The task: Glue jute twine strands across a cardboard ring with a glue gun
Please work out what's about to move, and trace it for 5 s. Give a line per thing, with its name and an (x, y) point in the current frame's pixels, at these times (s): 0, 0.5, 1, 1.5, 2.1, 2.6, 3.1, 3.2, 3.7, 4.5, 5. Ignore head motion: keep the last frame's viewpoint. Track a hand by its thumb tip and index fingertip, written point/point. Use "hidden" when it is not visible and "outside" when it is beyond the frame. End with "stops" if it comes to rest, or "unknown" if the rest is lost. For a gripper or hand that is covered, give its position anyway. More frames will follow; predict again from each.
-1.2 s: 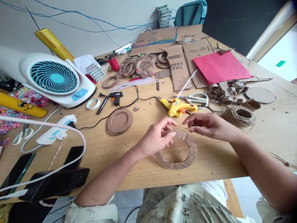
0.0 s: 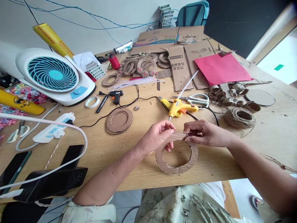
cardboard ring: (177, 153) (178, 158) (176, 160) (174, 160) (174, 158) stops
jute twine strand: (181, 132) (183, 130) (187, 131) (181, 133) (179, 136) stops
left hand: (178, 129)/(174, 130) (177, 137)/(180, 132) (176, 142)/(182, 136) (176, 144)/(178, 137) (173, 144)/(174, 134) stops
right hand: (185, 141)/(189, 140) (189, 131)/(186, 128) (184, 113)/(184, 102) (184, 112)/(185, 102) (186, 119)/(185, 105) (187, 118)/(186, 106) (187, 118)/(187, 105) (187, 118)/(187, 105) (188, 118)/(188, 104) (188, 117)/(186, 103) (188, 117)/(189, 104)

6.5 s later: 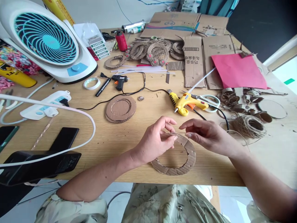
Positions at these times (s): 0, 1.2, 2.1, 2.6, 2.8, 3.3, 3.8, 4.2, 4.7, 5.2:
cardboard ring: (173, 154) (174, 152) (179, 155) (180, 157) (181, 158) (182, 159) (183, 157) (181, 153) (180, 158) (181, 160)
jute twine strand: (182, 133) (180, 133) (178, 134) (178, 135) (178, 136) (179, 135) (180, 134) (185, 129) (196, 135) (194, 135)
left hand: (177, 138)/(175, 127) (176, 135)/(174, 125) (181, 130)/(174, 134) (181, 133)/(176, 135) (182, 132)/(176, 136) (182, 133)/(177, 136) (181, 132)/(178, 135) (177, 129)/(175, 132) (182, 136)/(185, 137) (185, 144)/(185, 138)
right hand: (186, 136)/(180, 131) (187, 137)/(182, 136) (186, 139)/(179, 137) (185, 139)/(179, 139) (185, 139)/(179, 139) (186, 139)/(180, 138) (187, 137)/(181, 137) (192, 130)/(188, 126) (188, 116)/(189, 113) (188, 108)/(192, 99)

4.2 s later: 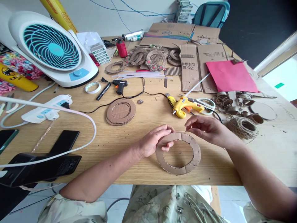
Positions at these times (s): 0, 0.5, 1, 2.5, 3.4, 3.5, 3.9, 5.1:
cardboard ring: (179, 154) (178, 158) (179, 160) (172, 154) stops
yellow hot glue gun: (185, 105) (185, 105) (184, 105) (191, 108) (193, 108) (193, 108) (193, 108) (196, 108)
jute twine strand: (183, 131) (193, 136) (191, 136) (187, 137) stops
left hand: (175, 130)/(173, 134) (180, 137)/(182, 138) (183, 145)/(182, 139) (177, 142)/(178, 135) stops
right hand: (189, 131)/(185, 128) (186, 118)/(186, 115) (185, 111)/(189, 102) (195, 118)/(200, 101) (196, 117)/(202, 101) (196, 117)/(202, 101) (196, 117)/(202, 101) (197, 117)/(205, 100)

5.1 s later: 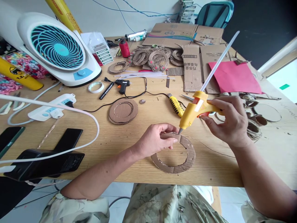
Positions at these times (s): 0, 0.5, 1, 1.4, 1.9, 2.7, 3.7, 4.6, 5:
cardboard ring: (173, 153) (175, 157) (174, 156) (173, 155) (172, 155) (173, 155) (179, 153) (182, 159) (185, 157)
yellow hot glue gun: (199, 108) (188, 103) (184, 108) stops
jute twine strand: (190, 136) (191, 139) (190, 140) (183, 135) (181, 136) (182, 135) (179, 132) (178, 138) (181, 134)
left hand: (177, 141)/(178, 134) (179, 142)/(181, 138) (179, 142)/(181, 132) (177, 140)/(180, 130) (178, 139)/(178, 129) (177, 138)/(177, 128) (174, 125)/(175, 133) (181, 137)/(176, 141) (180, 132)/(178, 136)
right hand: (200, 117)/(208, 100) (192, 110)/(194, 100) (189, 116)/(189, 107) (188, 138)/(184, 135) (188, 137)/(185, 139) (189, 137)/(186, 139) (189, 140)/(182, 136) (188, 145)/(180, 142) (191, 139)/(184, 137)

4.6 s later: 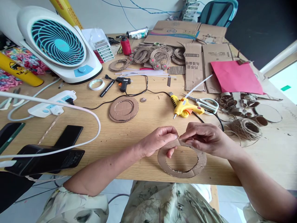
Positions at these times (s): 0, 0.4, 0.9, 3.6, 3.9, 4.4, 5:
cardboard ring: (182, 157) (185, 155) (183, 159) (179, 151) (175, 153) (175, 158) (176, 158)
yellow hot glue gun: (185, 107) (185, 107) (185, 107) (185, 107) (185, 107) (194, 100) (196, 111)
jute twine strand: (179, 137) (182, 132) (180, 137) (192, 134) (189, 133) (190, 137) (189, 137)
left hand: (182, 135)/(177, 140) (181, 131)/(179, 134) (182, 133)/(177, 139) (179, 132)/(174, 131) (176, 134)/(176, 130) (178, 140)/(184, 137) (179, 143)/(183, 136)
right hand: (189, 143)/(180, 141) (191, 138)/(185, 136) (190, 142)/(182, 139) unknown

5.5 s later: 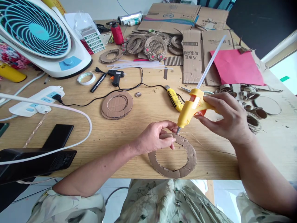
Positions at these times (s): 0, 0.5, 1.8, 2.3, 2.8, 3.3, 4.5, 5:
yellow hot glue gun: (195, 105) (196, 105) (197, 105) (198, 105) (194, 96) (185, 100) stops
jute twine strand: (188, 134) (188, 134) (188, 134) (189, 133) (189, 135) (187, 136) (176, 132) (177, 129)
left hand: (175, 140)/(178, 132) (176, 140)/(178, 130) (176, 142)/(178, 128) (176, 141)/(178, 128) (179, 143)/(175, 130) (180, 142)/(171, 130) (176, 137)/(169, 127) (177, 130)/(167, 123)
right hand: (196, 117)/(201, 97) (197, 116)/(203, 97) (198, 115)/(204, 98) (199, 114)/(204, 97) (196, 106)/(199, 91) (186, 108)/(188, 96) (182, 135)/(179, 136) (183, 135)/(177, 131)

